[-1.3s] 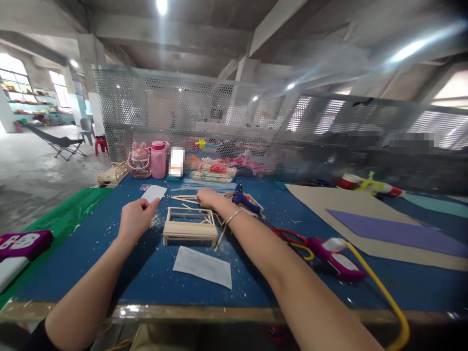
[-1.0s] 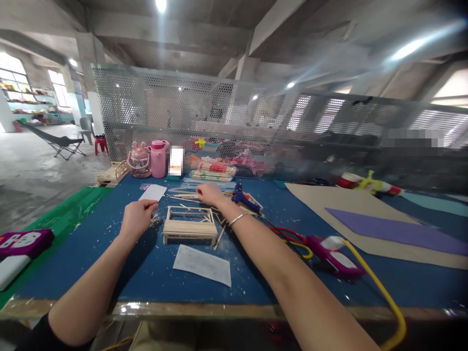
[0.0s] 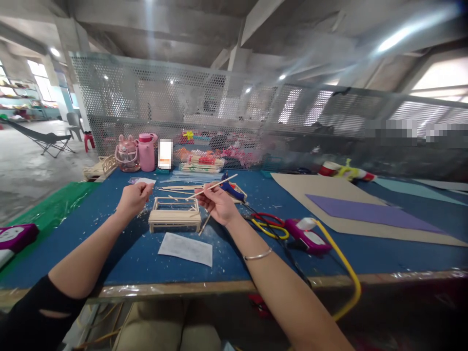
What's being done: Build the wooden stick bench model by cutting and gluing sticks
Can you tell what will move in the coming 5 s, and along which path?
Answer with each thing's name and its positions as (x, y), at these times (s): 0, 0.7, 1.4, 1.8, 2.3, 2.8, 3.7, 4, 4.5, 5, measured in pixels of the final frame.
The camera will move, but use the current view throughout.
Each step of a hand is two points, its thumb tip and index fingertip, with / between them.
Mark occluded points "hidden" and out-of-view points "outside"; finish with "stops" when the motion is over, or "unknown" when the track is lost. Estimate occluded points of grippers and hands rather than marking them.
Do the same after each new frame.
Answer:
wooden stick bench model: (175, 215) (175, 215) (175, 215) (175, 215) (174, 215) (175, 215) (175, 214) (175, 214) (176, 201) (177, 202)
long wooden stick: (212, 186) (204, 195) (193, 186) (188, 194) (181, 203) (182, 207) (179, 208) (180, 208) (182, 202) (181, 202)
left hand: (152, 185)/(151, 196) (168, 196)/(169, 200) (152, 186)/(154, 186) (147, 196)/(141, 203) (155, 206)/(155, 206) (153, 208)/(155, 202) (154, 201)/(155, 206) (158, 206)/(157, 210) (159, 201)/(156, 198) (156, 201)/(157, 203)
right hand: (202, 189)/(206, 189) (192, 195)/(194, 194) (210, 184)/(208, 183) (206, 189)/(206, 190) (198, 201)/(197, 201) (200, 211)/(200, 211) (197, 212)/(200, 210) (198, 213)/(201, 211) (195, 204)/(201, 200) (194, 205)/(197, 199)

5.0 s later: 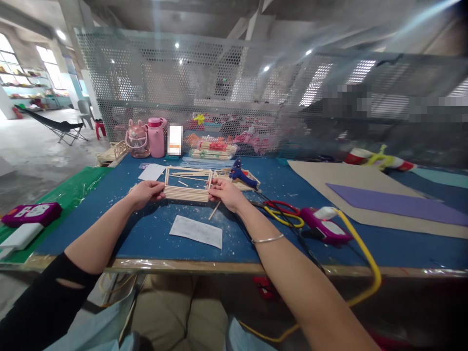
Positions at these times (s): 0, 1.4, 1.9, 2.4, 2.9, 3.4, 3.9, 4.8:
long wooden stick: (192, 188) (194, 189) (194, 190) (195, 190) (196, 189) (209, 190) (204, 190) (222, 175)
right hand: (205, 191)/(208, 185) (210, 192)/(211, 181) (209, 192)/(211, 182) (212, 193)/(212, 183) (215, 185)/(216, 181) (234, 173)/(237, 172) (224, 182)/(224, 181) (251, 158)/(251, 165)

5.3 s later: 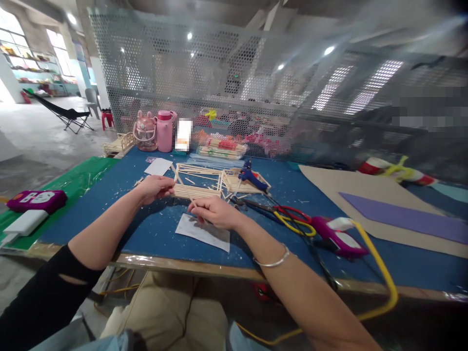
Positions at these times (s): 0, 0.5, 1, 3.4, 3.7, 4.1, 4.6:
wooden stick bench model: (197, 185) (195, 185) (195, 187) (194, 191) (207, 189) stops
long wooden stick: (186, 190) (194, 183) (199, 183) (195, 183) (205, 178) (207, 181) (200, 179)
right hand: (192, 209)/(190, 216) (207, 193)/(201, 195) (219, 186)/(219, 190) (218, 185)/(214, 189) (211, 184)/(208, 187) (212, 184)/(209, 185) (240, 217)/(245, 221)

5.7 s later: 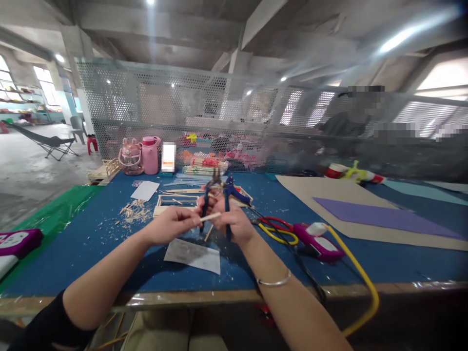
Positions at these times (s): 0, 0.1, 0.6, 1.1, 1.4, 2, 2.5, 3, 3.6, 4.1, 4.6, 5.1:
wooden stick bench model: (179, 208) (179, 208) (179, 208) (179, 208) (179, 208) (179, 208) (179, 208) (179, 208) (179, 208) (178, 214) (180, 213) (186, 201)
long wooden stick: (203, 218) (186, 194) (187, 195) (186, 196) (186, 194) (184, 195) (180, 200) (196, 202) (185, 201) (178, 204) (177, 205) (183, 195)
blue-handled cutting pliers: (216, 196) (229, 191) (201, 208) (198, 209) (196, 208) (196, 206) (241, 232) hidden hidden hidden hidden hidden
left hand: (200, 218)/(203, 226) (190, 200)/(194, 208) (186, 198)/(187, 207) (186, 199)/(185, 213) (185, 197)/(187, 208) (185, 198)/(184, 212) (185, 198)/(188, 205) (197, 206)/(205, 197) (139, 191)/(142, 187) (160, 201)/(159, 206) (163, 202)/(161, 207) (168, 196)/(164, 197)
right hand: (218, 222)/(202, 187) (222, 217)/(213, 181) (213, 227)/(194, 198) (203, 221)/(192, 209) (201, 221)/(196, 200) (203, 218)/(197, 200) (238, 238)/(245, 226) (206, 203)/(204, 212) (203, 201)/(203, 207) (198, 204)/(197, 209) (200, 208)/(196, 211) (205, 197)/(209, 196)

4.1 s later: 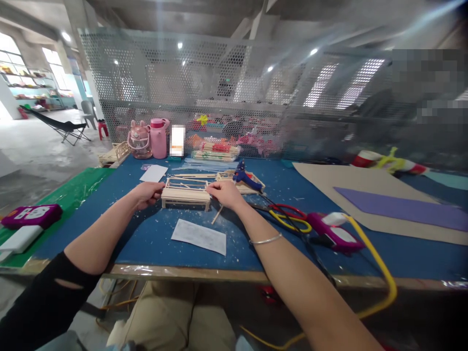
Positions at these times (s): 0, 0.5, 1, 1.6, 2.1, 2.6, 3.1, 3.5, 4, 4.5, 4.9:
wooden stick bench model: (186, 195) (188, 195) (195, 182) (195, 183) (194, 181) (193, 182) (192, 182) (193, 181) (191, 191) (191, 198) (195, 198)
long wooden stick: (186, 188) (186, 189) (192, 179) (192, 180) (192, 179) (191, 178) (192, 179) (193, 178) (190, 187) (191, 194) (193, 193)
left hand: (169, 185)/(167, 189) (172, 186)/(170, 190) (176, 179)/(172, 181) (176, 179)/(173, 180) (170, 179)/(173, 178) (170, 180)/(173, 180) (169, 181)/(172, 180) (169, 182)/(172, 181) (169, 186)/(167, 182) (167, 191)/(167, 187) (204, 201)/(197, 200)
right hand: (207, 189)/(206, 194) (209, 192)/(205, 195) (215, 182)/(219, 180) (213, 182)/(217, 179) (214, 182)/(222, 181) (214, 180)/(219, 181) (213, 183)/(220, 181) (214, 183)/(222, 182) (213, 189)/(220, 186) (210, 194)/(217, 190) (209, 196)/(216, 193)

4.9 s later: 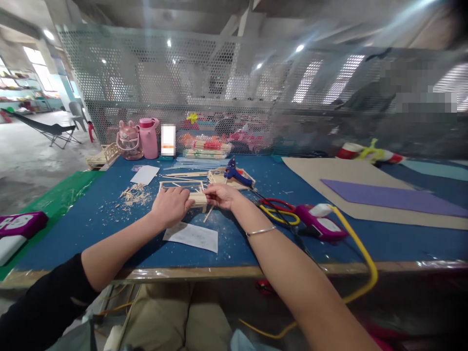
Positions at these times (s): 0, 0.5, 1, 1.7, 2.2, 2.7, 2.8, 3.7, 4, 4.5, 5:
wooden stick bench model: (186, 197) (186, 197) (186, 197) (182, 196) (178, 194) (177, 194) (177, 194) (177, 194) (176, 194) (169, 198) (169, 199)
long wooden stick: (184, 192) (181, 190) (155, 162) (162, 181) (152, 171) stops
blue hot glue gun: (238, 175) (234, 170) (233, 171) (244, 164) (227, 171) (225, 178) (224, 178) (226, 178) (216, 170) (173, 186) (171, 187)
left hand: (194, 199)/(189, 198) (190, 193)/(187, 198) (164, 168)/(158, 171) (168, 185)/(168, 189) (160, 176)/(159, 181) (159, 176)/(158, 182) (160, 175)/(158, 182) (160, 176)/(158, 183) (159, 173)/(162, 179) stops
right hand: (200, 193)/(206, 190) (234, 177)/(236, 171) (231, 175)/(236, 173) (238, 162)/(237, 168) (231, 178)/(231, 183) (229, 186)/(228, 187) (229, 186)/(226, 187) (230, 185)/(230, 187) (219, 179)/(220, 187) (179, 197)/(176, 196) (179, 198)/(182, 200)

